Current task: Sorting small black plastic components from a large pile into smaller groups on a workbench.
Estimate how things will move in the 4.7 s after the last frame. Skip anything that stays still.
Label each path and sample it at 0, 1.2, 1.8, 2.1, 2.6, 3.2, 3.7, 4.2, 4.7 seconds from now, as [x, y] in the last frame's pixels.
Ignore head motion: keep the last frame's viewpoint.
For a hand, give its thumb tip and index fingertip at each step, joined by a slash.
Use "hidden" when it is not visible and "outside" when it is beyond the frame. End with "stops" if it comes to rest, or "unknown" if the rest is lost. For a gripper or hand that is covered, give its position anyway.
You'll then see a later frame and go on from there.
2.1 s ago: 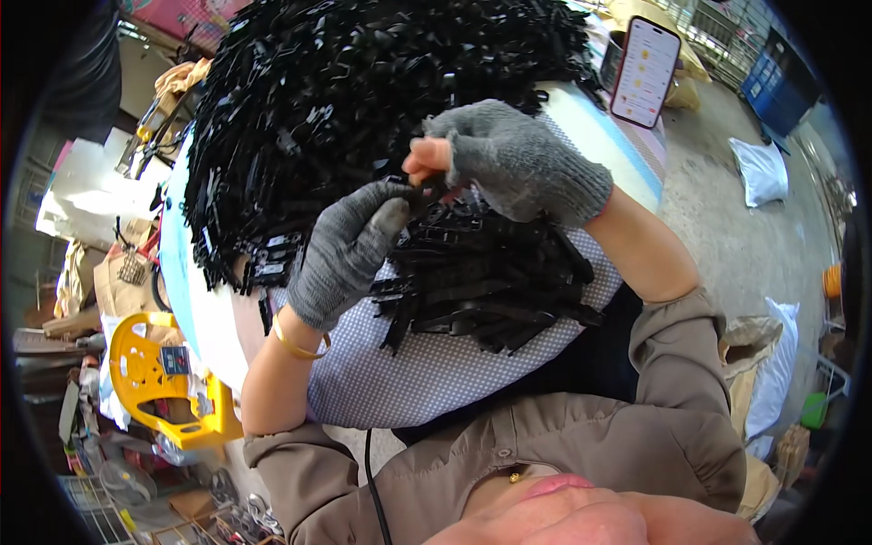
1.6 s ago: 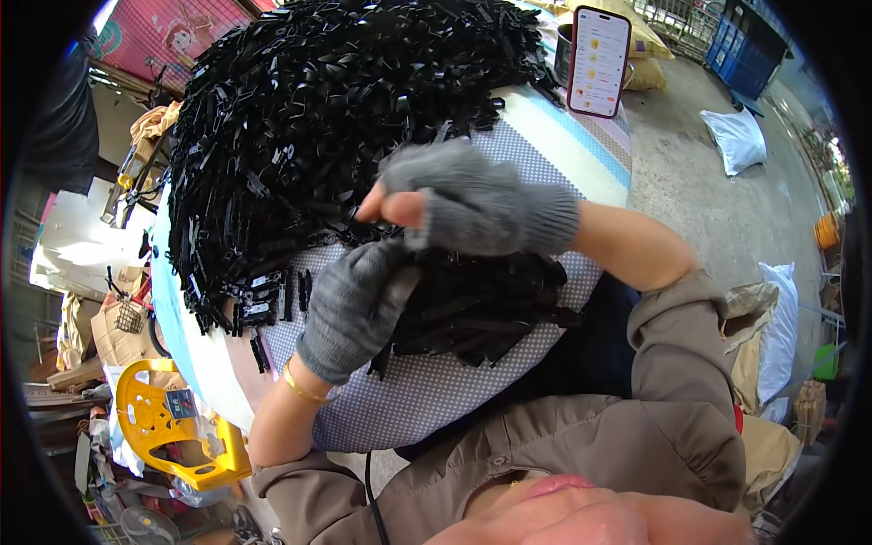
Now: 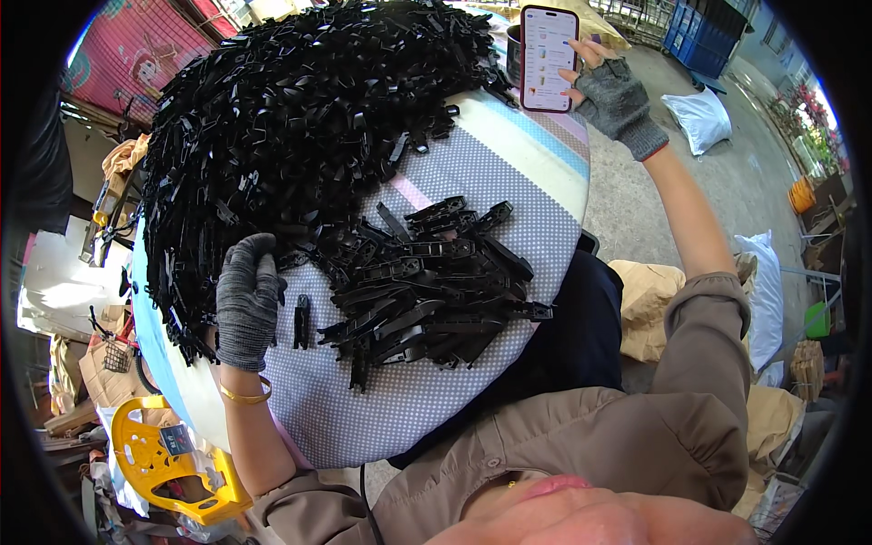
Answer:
long black plastic clip: hidden hidden hidden hidden [328, 270] [334, 266] [341, 237] [343, 245] hidden
small black plastic cap: hidden hidden hidden hidden [384, 188] [346, 211] [353, 222] [353, 235] hidden
left hand: [265, 259]/[270, 241] [287, 260]/[281, 232] [305, 292]/[307, 276] [287, 279]/[286, 265] [306, 263]/[311, 245] [321, 257]/[329, 237] [331, 253]/[338, 232] [342, 259]/[347, 247] [370, 279]/[371, 257]
right hand: [572, 90]/[562, 68] [579, 73]/[568, 52] [417, 181]/[423, 155] [384, 186]/[392, 162] [387, 188]/[390, 180] [340, 200]/[347, 201] [346, 209]/[338, 216] [348, 230]/[346, 229] [303, 262]/[307, 278]

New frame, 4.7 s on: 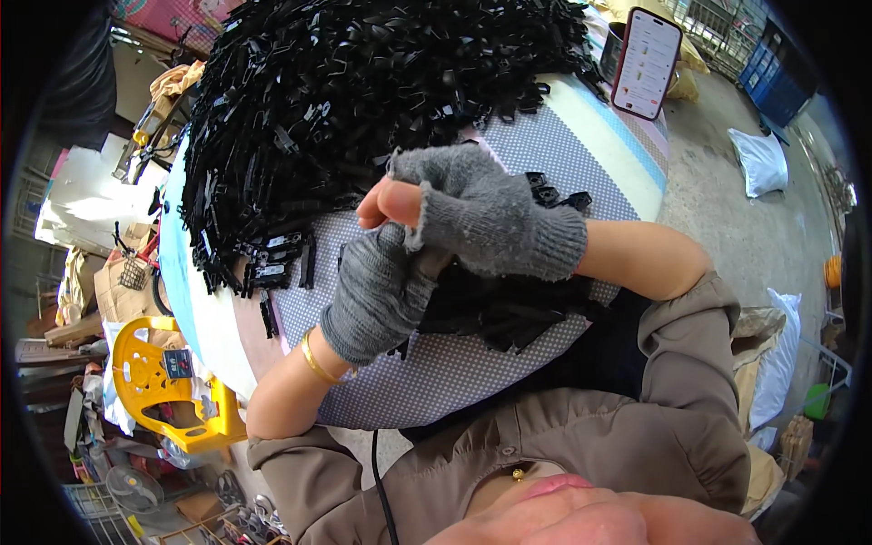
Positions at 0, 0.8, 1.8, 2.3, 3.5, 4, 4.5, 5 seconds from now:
long black plastic clip: hidden [358, 262] [424, 201] [419, 198] hidden hidden hidden hidden
long black plastic clip: hidden hidden hidden hidden hidden [359, 198] [380, 174] [416, 181]
small black plastic cap: hidden hidden hidden hidden hidden [483, 97] [451, 127] [430, 166]
left hand: [441, 237]/[447, 214] [361, 256]/[332, 254] [411, 215]/[415, 185] [409, 208]/[412, 190] [349, 196]/[344, 180] [349, 216]/[342, 194] [374, 192]/[371, 172] [410, 197]/[414, 181]
right hand: [384, 201]/[374, 221] [467, 138]/[474, 129] [435, 159]/[427, 161] [435, 179]/[426, 181] [501, 108]/[508, 97] [497, 105]/[482, 86] [457, 141]/[435, 121] [433, 152]/[422, 155]

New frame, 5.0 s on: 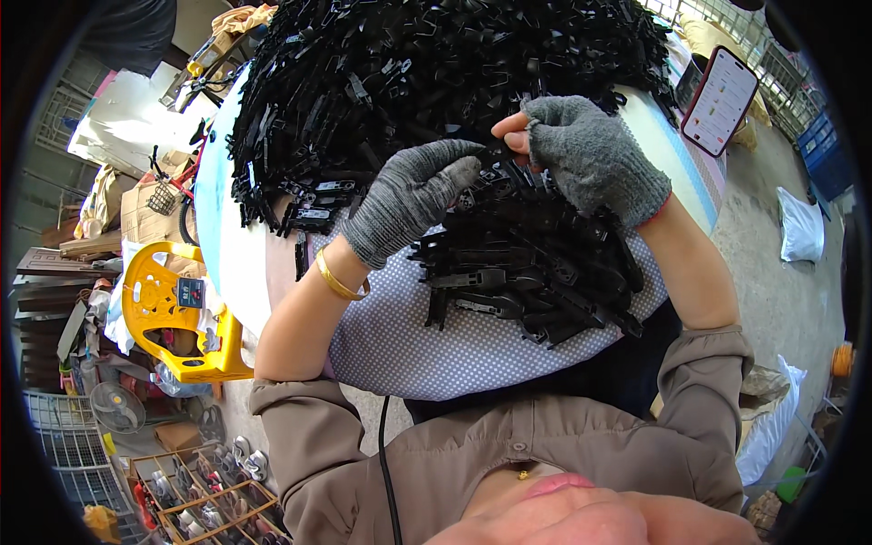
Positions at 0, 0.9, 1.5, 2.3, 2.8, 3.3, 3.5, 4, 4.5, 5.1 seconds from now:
long black plastic clip: [484, 159] [497, 186] hidden hidden hidden hidden hidden hidden hidden hidden
long black plastic clip: hidden hidden hidden [398, 143] [492, 162] [480, 155] [483, 152] [499, 175] [546, 250] hidden
small black plastic cap: hidden hidden hidden hidden [514, 106] [499, 144] [500, 142] hidden hidden hidden
left hand: [475, 173]/[479, 159] [472, 205]/[485, 177] [348, 199]/[337, 175] [403, 161]/[402, 136] [482, 184]/[487, 158] [474, 168]/[479, 142] [469, 178]/[476, 147] [488, 188]/[496, 171] [523, 261]/[530, 224] [387, 155]/[374, 132]
right hand: [507, 134]/[495, 135] [548, 104]/[504, 110] [588, 110]/[596, 99] [595, 96]/[599, 92] [528, 95]/[507, 94] [507, 129]/[491, 128] [511, 128]/[498, 131] [511, 80]/[481, 128] [542, 78]/[557, 77] [580, 114]/[585, 106]

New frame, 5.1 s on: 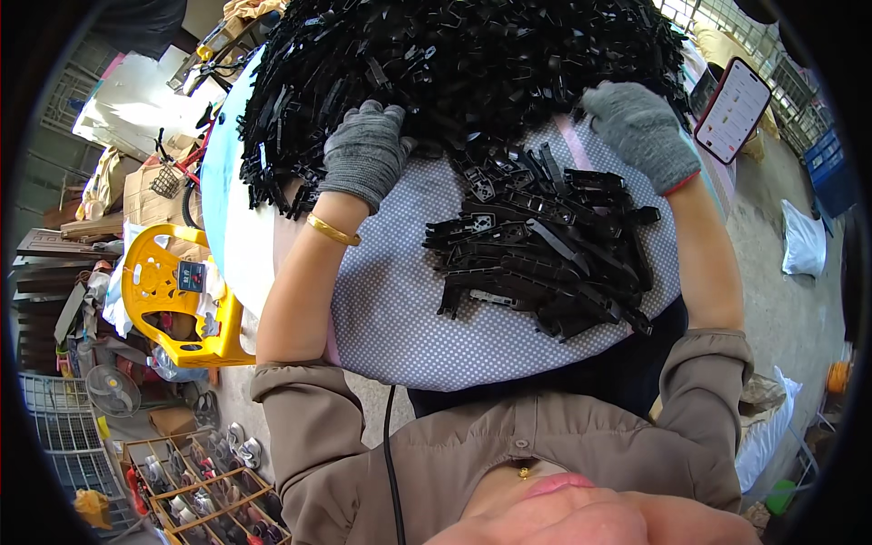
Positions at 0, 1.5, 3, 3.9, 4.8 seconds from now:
long black plastic clip: hidden [511, 154] [502, 147] [498, 147] [552, 220]
left hand: [403, 142]/[391, 119] [501, 171]/[508, 152] [482, 163]/[481, 140] [481, 160]/[490, 143] [529, 234]/[539, 189]
right hand: [596, 114]/[601, 106] [534, 128]/[522, 129] [515, 130]/[504, 139] [521, 128]/[506, 137] [572, 68]/[560, 71]

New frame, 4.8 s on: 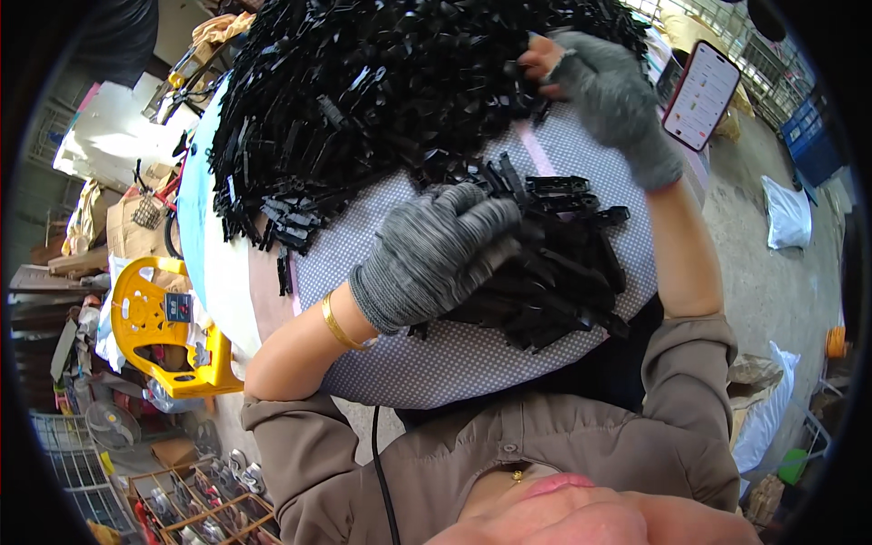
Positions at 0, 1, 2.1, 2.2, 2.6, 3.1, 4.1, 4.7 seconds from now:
long black plastic clip: hidden [403, 152] [475, 167] [489, 166] [500, 197] [458, 265] hidden hidden
small black plastic cap: hidden [505, 122] [492, 164] hidden hidden hidden hidden hidden
left hand: [505, 248]/[512, 201] [400, 150]/[400, 114] [461, 180]/[465, 174] [476, 192]/[481, 183] [489, 219]/[482, 197] [431, 290]/[443, 249] [374, 206]/[377, 191] [343, 143]/[336, 123]
right hand: [538, 72]/[526, 76] [508, 115]/[497, 114] [484, 134]/[471, 148] [495, 97]/[466, 131] [504, 92]/[456, 134] [521, 189]/[516, 183] [498, 152]/[500, 130] [500, 114]/[487, 106]

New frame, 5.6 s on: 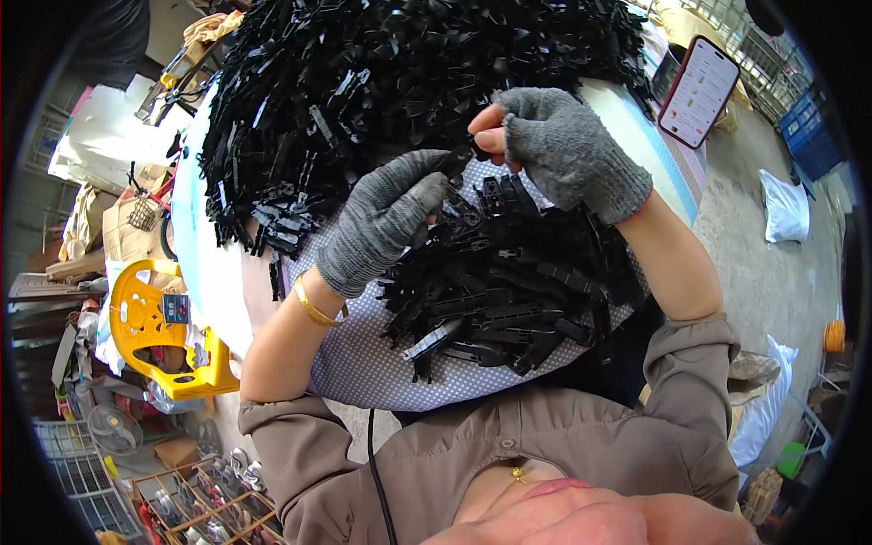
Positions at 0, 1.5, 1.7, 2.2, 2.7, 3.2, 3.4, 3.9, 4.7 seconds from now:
long black plastic clip: [451, 170] [518, 224] hidden hidden hidden hidden hidden hidden hidden
long black plastic clip: hidden hidden hidden hidden [392, 202] [410, 151] [432, 166] [445, 169] hidden
left hand: [435, 184]/[446, 162] [496, 258]/[496, 225] [482, 258]/[471, 200] [352, 152]/[342, 134] [377, 221]/[379, 194] [380, 160]/[405, 149] [413, 184]/[423, 161] [438, 181]/[443, 161] [475, 218]/[483, 195]
right hand: [477, 138]/[473, 135] [470, 106]/[461, 132] [471, 132]/[473, 123] [484, 149]/[483, 130] [480, 155]/[478, 144] [494, 145]/[483, 134] [492, 136]/[481, 125] [477, 125]/[467, 121] [444, 136]/[424, 155]

